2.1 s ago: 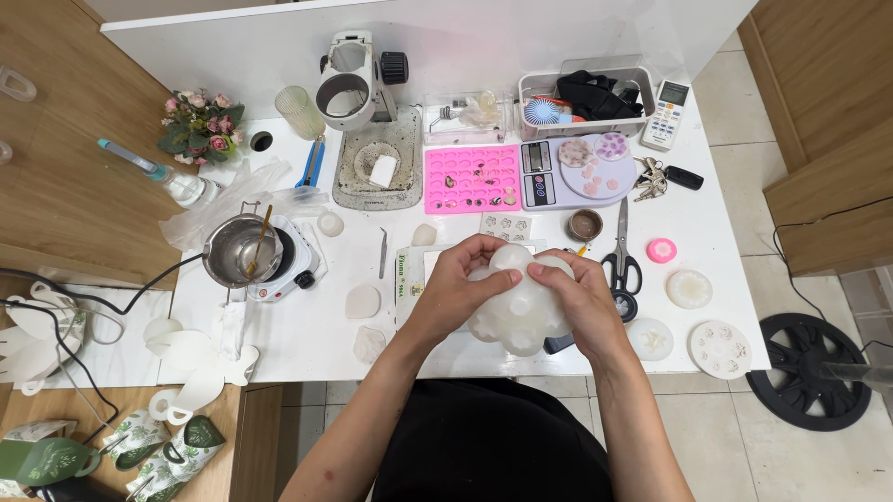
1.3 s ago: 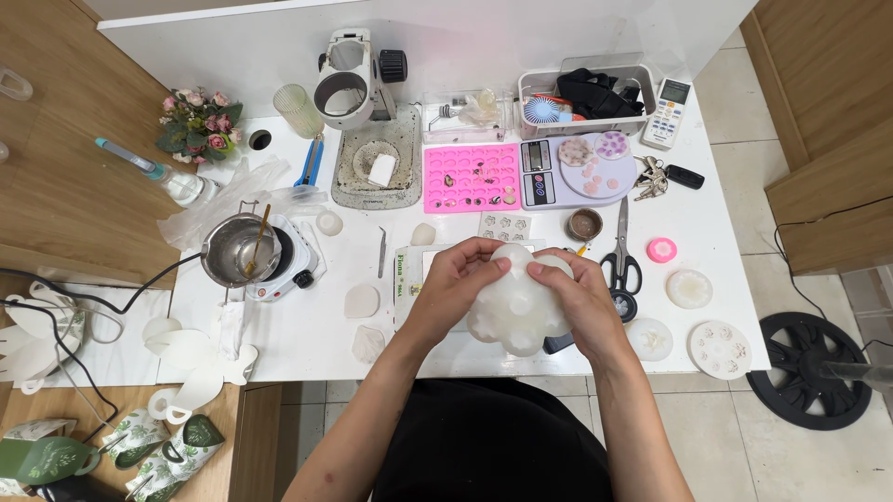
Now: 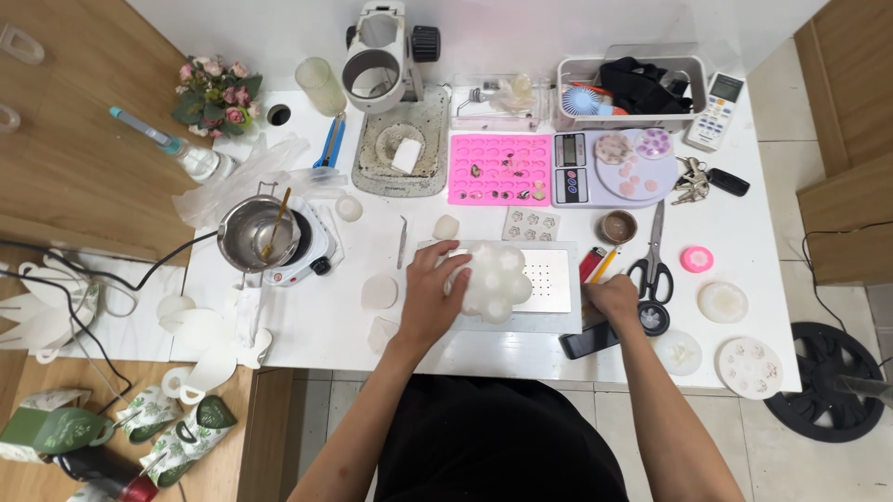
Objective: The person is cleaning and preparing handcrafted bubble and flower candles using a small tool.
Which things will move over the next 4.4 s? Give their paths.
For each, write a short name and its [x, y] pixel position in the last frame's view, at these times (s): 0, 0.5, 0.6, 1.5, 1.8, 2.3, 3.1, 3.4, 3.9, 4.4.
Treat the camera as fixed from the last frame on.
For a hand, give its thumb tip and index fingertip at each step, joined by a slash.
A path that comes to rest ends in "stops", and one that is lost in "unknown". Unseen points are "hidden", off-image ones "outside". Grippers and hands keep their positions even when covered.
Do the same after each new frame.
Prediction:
yellow craft knife: [603, 265] [613, 257] [619, 266] [558, 254] [558, 252] [563, 251] [562, 253] [564, 254] [577, 251] [580, 251]
left hand: [462, 273]/[466, 262] [479, 283]/[486, 260] [481, 287]/[489, 265] [481, 286]/[476, 254] [482, 285]/[476, 254] [482, 286]/[477, 255] [484, 286]/[482, 256] [486, 285]/[483, 255] [485, 262]/[492, 252] [480, 263]/[485, 259]
right hand: [583, 287]/[597, 299] [600, 284]/[598, 291] [584, 274]/[583, 273] [530, 258]/[530, 254] [530, 257]/[529, 254] [530, 261]/[530, 259] [530, 259]/[531, 260] [531, 257]/[534, 258] [545, 254]/[550, 257] [549, 251]/[552, 254]

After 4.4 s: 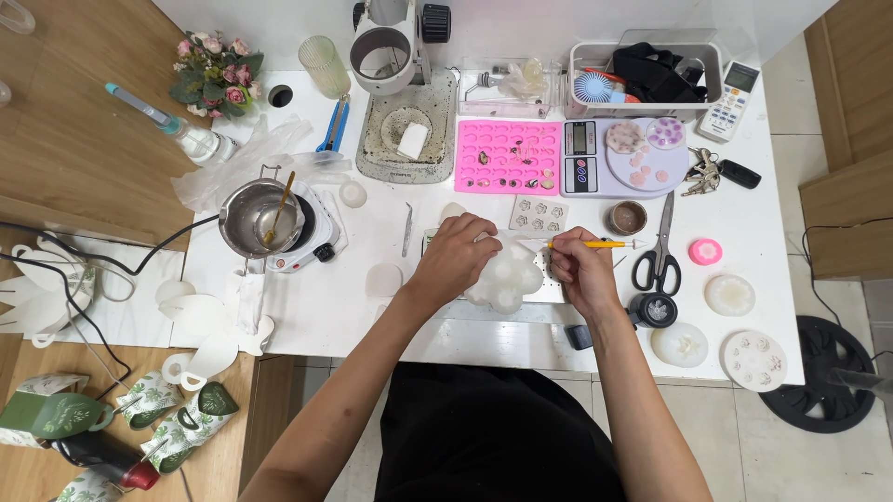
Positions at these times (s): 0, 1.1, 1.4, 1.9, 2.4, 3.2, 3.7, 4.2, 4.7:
yellow craft knife: [594, 244] [578, 253] [584, 254] stops
left hand: [491, 255]/[495, 251] [185, 250]/[181, 251] [224, 234]/[228, 221] [233, 220]/[239, 216] [230, 220]/[241, 217] [236, 201]/[245, 196] [230, 209]/[246, 193] [237, 212]/[253, 200] [237, 207]/[251, 196]
right hand: [560, 243]/[564, 246] [568, 243]/[569, 245] [581, 240]/[580, 238] [581, 232]/[581, 237] [585, 234]/[581, 236] [586, 235]/[584, 238] stops

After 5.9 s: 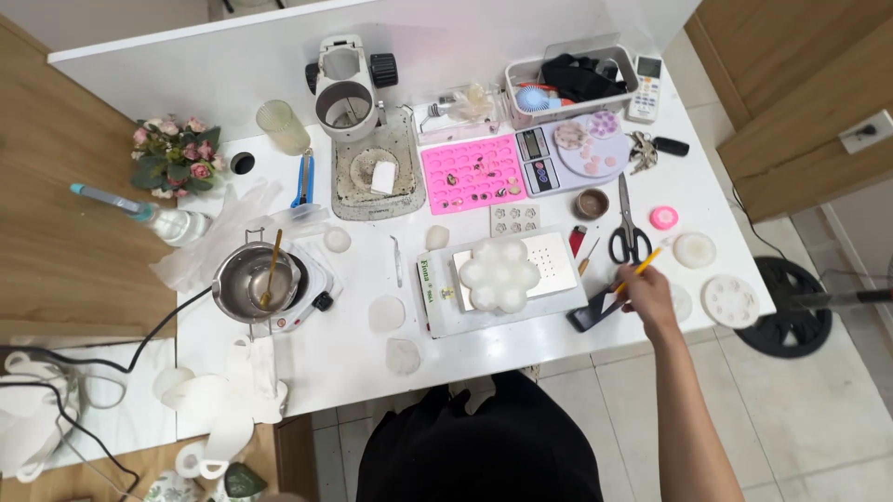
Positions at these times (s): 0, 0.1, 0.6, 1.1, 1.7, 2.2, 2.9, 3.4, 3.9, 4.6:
translucent white flower-shaped silicone mold: [500, 275] [500, 275] [500, 275] [496, 267] [516, 267] [527, 269] [510, 263] [492, 264] [492, 271] [459, 292]
yellow craft knife: [638, 271] [628, 257] [623, 243] [617, 224] stops
small white wax flower: hidden hidden hidden hidden [509, 245] [513, 233] [503, 223] [491, 228] [508, 225] [548, 251]
left hand: [395, 360]/[383, 350] [435, 353]/[424, 345] [498, 274]/[499, 271] [476, 251]/[468, 246] [493, 234]/[498, 230] [488, 217]/[501, 216] [485, 220]/[483, 213] [468, 223]/[463, 211] [469, 227]/[465, 216] [430, 254]/[429, 248]
right hand: [630, 260]/[622, 274] [613, 260]/[611, 270] [580, 231]/[581, 224] [505, 248]/[500, 235] [529, 248]/[513, 213] [540, 222]/[532, 199] [526, 214]/[524, 203] [515, 230]/[491, 203] [514, 246]/[504, 217] [566, 249]/[550, 238]

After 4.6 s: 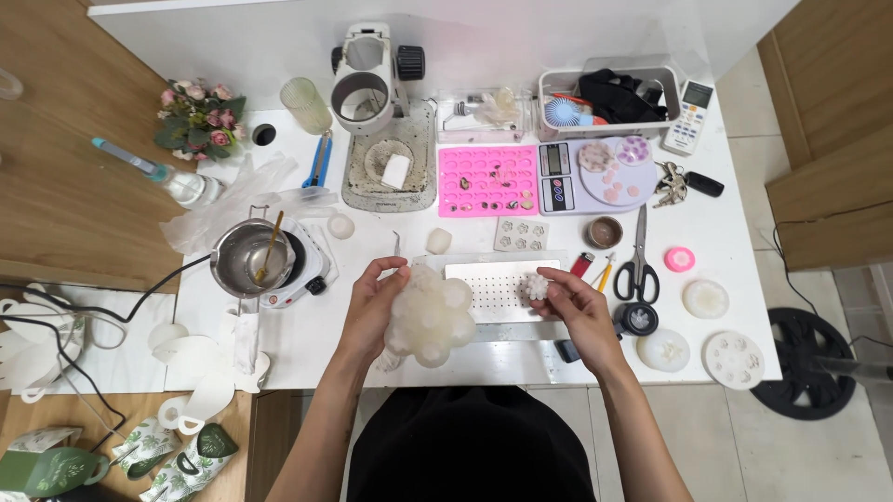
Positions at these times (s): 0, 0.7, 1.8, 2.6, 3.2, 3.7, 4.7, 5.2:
translucent white flower-shaped silicone mold: [428, 315] [477, 293] [475, 285] stops
small white wax flower: [534, 286] [546, 296] [549, 290] [552, 289] [549, 292] [549, 294] [554, 290] [544, 291]
left hand: [408, 270]/[411, 262] [485, 269]/[474, 249] [536, 280]/[543, 278] [541, 297]/[546, 269] [544, 296]/[546, 278] [544, 292]/[547, 280] [535, 277]/[543, 274] [445, 271]/[448, 268]
right hand: [552, 288]/[540, 271] [537, 315]/[548, 278] [569, 285]/[559, 274] [573, 289]/[565, 272] [561, 294]/[557, 277] [561, 292]/[556, 277] [545, 312]/[550, 266] [534, 308]/[542, 277]

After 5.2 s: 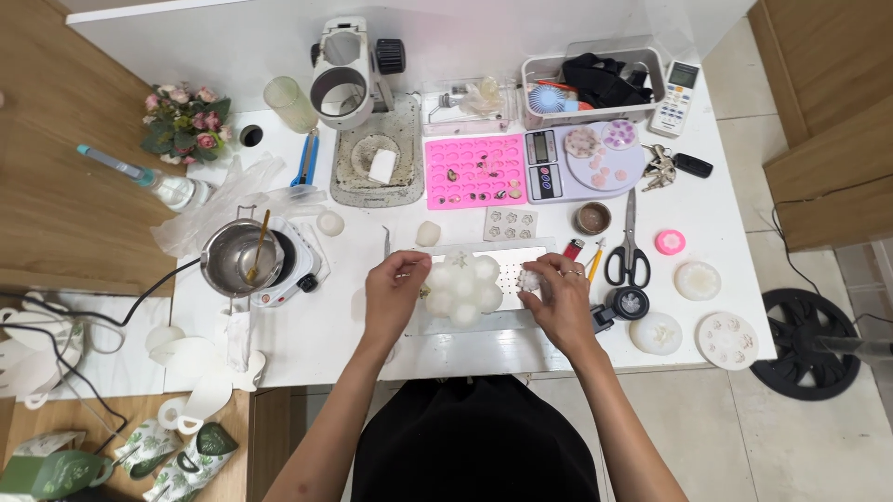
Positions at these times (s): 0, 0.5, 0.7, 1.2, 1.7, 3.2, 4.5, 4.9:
translucent white flower-shaped silicone mold: [462, 287] [449, 290] [445, 289] [415, 310] [330, 322] [271, 346] [282, 344] [291, 339]
left hand: [430, 265]/[432, 262] [441, 271]/[429, 252] [444, 272]/[434, 261] [436, 295]/[440, 280] [410, 264]/[421, 270] [393, 250]/[396, 293] [407, 265]/[414, 273] [396, 258]/[410, 271]
right hand: [520, 299]/[527, 268] [469, 318]/[488, 253] [457, 339]/[481, 248] [462, 295]/[463, 252] [438, 267]/[432, 245] [397, 304]/[430, 265] [415, 291]/[432, 268] [412, 299]/[428, 257]

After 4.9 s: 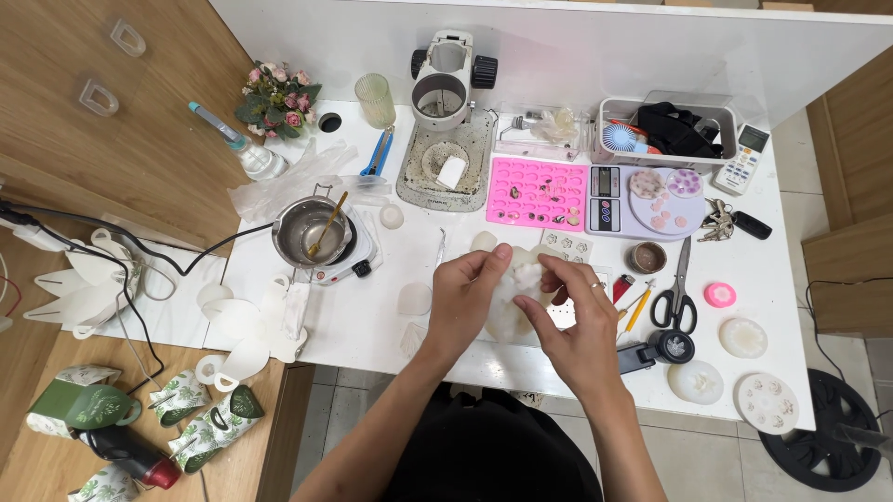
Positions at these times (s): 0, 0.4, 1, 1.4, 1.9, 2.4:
translucent white flower-shaped silicone mold: [513, 296] [521, 300] [518, 313] [477, 281] [419, 250] [419, 252]
small white wax rose: [527, 276] [535, 272] [535, 277] [572, 276] [592, 291] [566, 299]
left hand: [506, 256]/[509, 272] [518, 299]/[523, 275] [513, 303]/[506, 236] [460, 285]/[456, 241] [402, 253]/[401, 243] [397, 256]/[393, 247]
right hand: [519, 297]/[544, 259] [528, 295]/[546, 246] [533, 292]/[535, 259] [594, 281]/[568, 258] [617, 294]/[589, 286] [586, 296]/[568, 292]

